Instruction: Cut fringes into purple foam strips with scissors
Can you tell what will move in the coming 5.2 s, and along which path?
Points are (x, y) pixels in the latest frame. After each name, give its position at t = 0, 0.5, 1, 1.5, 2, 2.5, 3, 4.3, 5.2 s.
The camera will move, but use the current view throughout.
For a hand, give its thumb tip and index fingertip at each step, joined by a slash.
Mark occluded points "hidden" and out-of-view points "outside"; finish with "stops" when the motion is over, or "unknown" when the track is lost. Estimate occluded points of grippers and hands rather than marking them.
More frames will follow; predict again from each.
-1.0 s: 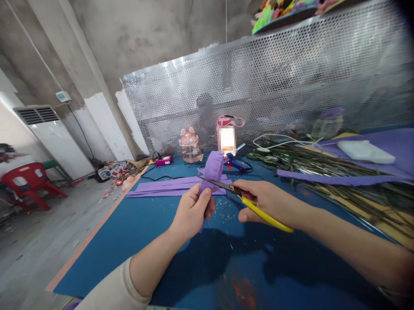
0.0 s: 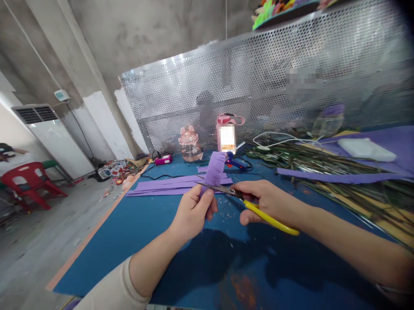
left hand: (213, 188)/(213, 204) (213, 188)/(212, 203) (210, 184)/(210, 196) (215, 189)/(214, 204) (214, 189)/(214, 206) (209, 185)/(211, 196) (214, 189)/(217, 202) (212, 188)/(213, 197) (217, 190)/(218, 203)
right hand: (236, 224)/(232, 201) (233, 217)/(233, 202) (237, 224)/(227, 189) (235, 224)/(227, 198) (233, 219)/(237, 205) (236, 222)/(229, 189) (234, 222)/(230, 196) (238, 220)/(232, 188) (234, 218)/(237, 201)

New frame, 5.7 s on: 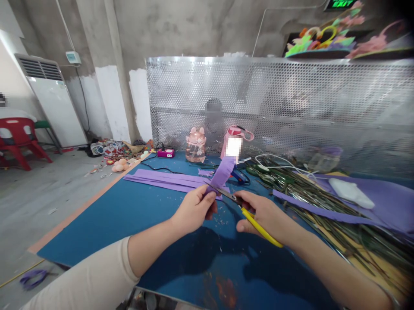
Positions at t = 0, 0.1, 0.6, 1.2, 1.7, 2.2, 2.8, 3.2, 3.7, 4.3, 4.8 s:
left hand: (218, 192)/(215, 201) (216, 190)/(213, 201) (220, 195)/(217, 209) (221, 194)/(217, 208) (217, 194)/(217, 202) (218, 193)/(218, 200) (221, 197)/(219, 210) (221, 197)/(219, 210) (221, 195)/(220, 201) (218, 195)/(216, 208) (219, 196)/(216, 207)
right hand: (231, 226)/(233, 203) (233, 230)/(231, 200) (232, 228)/(228, 204) (231, 224)/(231, 210) (229, 222)/(231, 206) (231, 234)/(227, 199) (235, 232)/(228, 208) (232, 226)/(230, 211) (227, 216)/(230, 210) (229, 213)/(224, 199) (236, 228)/(223, 205)

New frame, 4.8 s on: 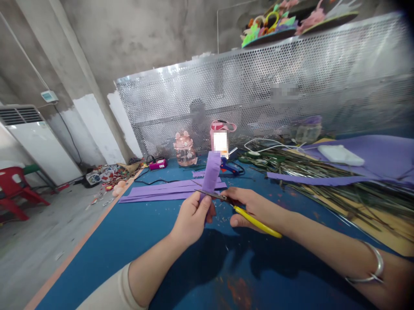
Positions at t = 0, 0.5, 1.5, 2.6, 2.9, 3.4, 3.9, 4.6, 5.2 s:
yellow-handled scissors: (237, 208) (238, 209) (251, 202) (254, 209) (255, 209) (252, 206) (252, 206) (255, 210) (255, 207)
purple foam strip: (211, 176) (212, 176) (222, 174) (221, 175) stops
left hand: (211, 195)/(212, 207) (212, 195)/(214, 207) (225, 192)/(223, 200) (223, 195)/(226, 207) stops
right hand: (231, 224)/(219, 203) (231, 225)/(223, 205) (241, 216)/(241, 204) (246, 227)/(240, 208) (246, 223)/(245, 212) (240, 222)/(245, 207) (246, 230)/(239, 203) (245, 226)/(245, 210) (245, 221)/(248, 210)

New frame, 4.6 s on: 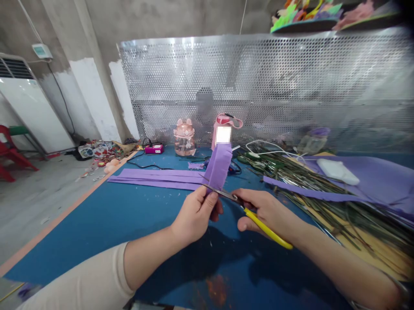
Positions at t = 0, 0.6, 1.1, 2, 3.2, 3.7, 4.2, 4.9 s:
purple foam strip: (218, 169) (218, 168) (210, 164) (217, 167) stops
left hand: (217, 192)/(218, 204) (217, 190)/(218, 202) (211, 186)/(213, 196) (217, 190)/(217, 200) (216, 191)/(213, 203) (217, 191)/(213, 205) (217, 191)/(216, 202) (215, 190)/(216, 200)
right hand: (235, 227)/(236, 210) (235, 221)/(239, 210) (231, 229)/(232, 203) (234, 222)/(238, 209) (236, 225)/(234, 202) (235, 221)/(242, 208) (232, 216)/(241, 209) (234, 208)/(223, 194)

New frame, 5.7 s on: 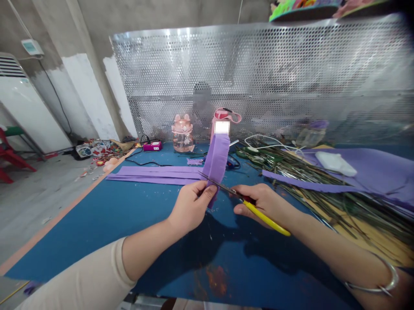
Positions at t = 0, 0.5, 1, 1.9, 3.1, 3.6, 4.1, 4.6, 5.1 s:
left hand: (215, 185)/(213, 200) (216, 184)/(219, 193) (216, 185)/(218, 194) (217, 185)/(219, 194) (217, 182)/(217, 194) (217, 186)/(217, 192) (216, 182)/(214, 195) (217, 185)/(215, 200) (219, 185)/(216, 200)
right hand: (231, 209)/(233, 202) (230, 205)/(231, 195) (232, 217)/(227, 189) (231, 208)/(239, 202) (232, 207)/(236, 202) (232, 201)/(228, 196) (234, 208)/(227, 197) (248, 220)/(231, 205) (246, 215)/(234, 206)

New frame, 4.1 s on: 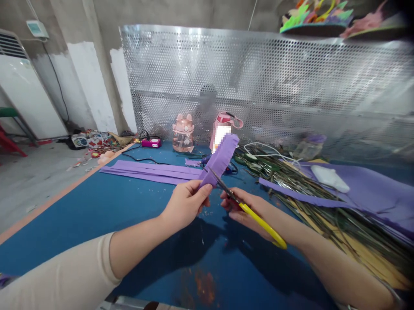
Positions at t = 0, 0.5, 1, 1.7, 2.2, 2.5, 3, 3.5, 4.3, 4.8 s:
purple foam strip: (219, 160) (218, 163) (221, 163) (213, 162) (216, 165) (216, 164) (213, 164) (214, 164) (213, 164) (211, 164)
right hand: (229, 213)/(222, 201) (244, 226)/(226, 210) (241, 221)/(229, 211) (237, 228)/(225, 204) (234, 226)/(230, 210) (232, 222)/(235, 212) (229, 223)/(229, 200) (231, 228)/(228, 203) (229, 219)/(235, 208) (227, 224)/(228, 197)

